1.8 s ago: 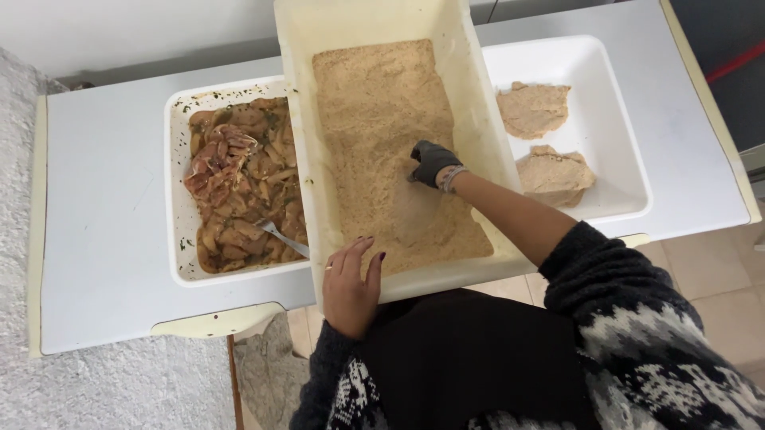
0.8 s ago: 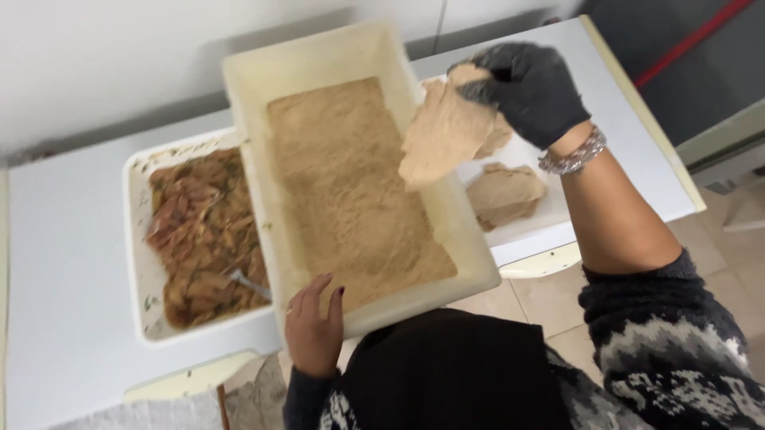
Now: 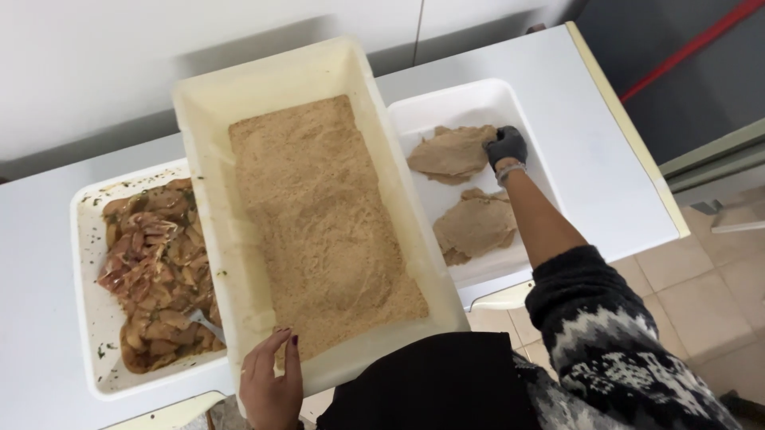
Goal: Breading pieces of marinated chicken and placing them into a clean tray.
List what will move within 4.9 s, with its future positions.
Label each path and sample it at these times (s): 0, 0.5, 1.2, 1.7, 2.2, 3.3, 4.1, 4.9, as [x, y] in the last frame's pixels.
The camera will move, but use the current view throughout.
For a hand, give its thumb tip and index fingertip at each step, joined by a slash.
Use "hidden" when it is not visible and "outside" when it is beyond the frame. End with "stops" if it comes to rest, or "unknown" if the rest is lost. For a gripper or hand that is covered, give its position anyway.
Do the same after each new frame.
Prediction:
white tray of marinated chicken: [153, 279] [153, 279] [153, 279] [153, 279] [153, 279] [153, 279] [153, 279] [183, 270]
breaded chicken cutlet: [454, 153] [436, 163] [436, 163] [436, 163] [436, 163] hidden hidden hidden
breaded chicken cutlet: hidden hidden [323, 161] [302, 169] [371, 127] [441, 151] stops
left hand: [292, 340]/[285, 334] [317, 334]/[307, 326] [318, 333]/[307, 323] [316, 329]/[305, 319] [306, 334]/[295, 324] [304, 332]/[287, 323] [199, 368]/[171, 368] [136, 312]/[149, 325]
right hand: [481, 138]/[489, 131] [326, 150]/[322, 137] [323, 145]/[333, 136] [305, 141]/[308, 132] [391, 93]/[393, 87] [432, 162]/[435, 132] [326, 266]/[311, 250] [255, 285]/[250, 265]

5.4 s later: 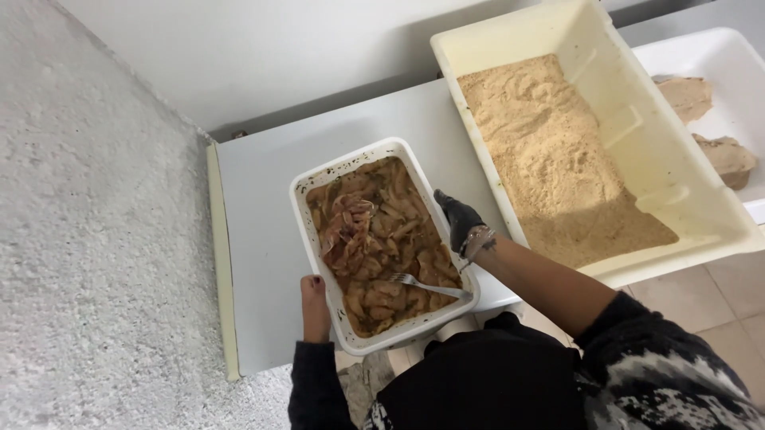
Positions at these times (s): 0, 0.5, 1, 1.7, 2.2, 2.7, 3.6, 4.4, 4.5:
large cream tub of breadcrumbs: [574, 149] [574, 149] [574, 149] [574, 149] [574, 149] [574, 149] [536, 197] outside outside
white tray of marinated chicken: [382, 245] [390, 271] [688, 221] outside outside outside stops
left hand: [315, 275]/[325, 283] [306, 289]/[307, 303] [518, 223]/[516, 226] outside/[763, 183] outside/[728, 189] [707, 205]/[677, 193] [427, 209]/[434, 206] [698, 215]/[704, 193] outside
right hand: [436, 189]/[425, 202] [478, 186]/[461, 194] outside outside outside [735, 158]/[712, 146] [642, 125]/[622, 127] outside outside

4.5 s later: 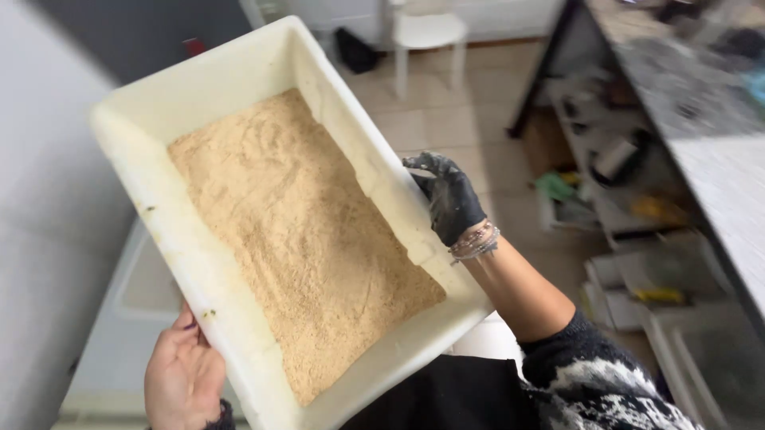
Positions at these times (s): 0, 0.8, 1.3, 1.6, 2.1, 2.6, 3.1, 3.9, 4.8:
large cream tub of breadcrumbs: [296, 233] [723, 157] outside outside outside outside hidden hidden hidden
white tray for breaded cutlets: [148, 315] [148, 315] [148, 315] [148, 315] [148, 315] [148, 315] [148, 315] [157, 227] outside
left hand: [192, 325]/[207, 288] [582, 128]/[598, 132] [701, 169]/[707, 175] [708, 186]/[717, 193] outside [500, 207]/[499, 211] [256, 331]/[251, 324] [217, 291]/[174, 299] outside
right hand: [435, 156]/[415, 159] outside outside outside outside [603, 172]/[602, 162] [307, 236]/[300, 234] [213, 181]/[219, 163] [132, 354]/[129, 360]

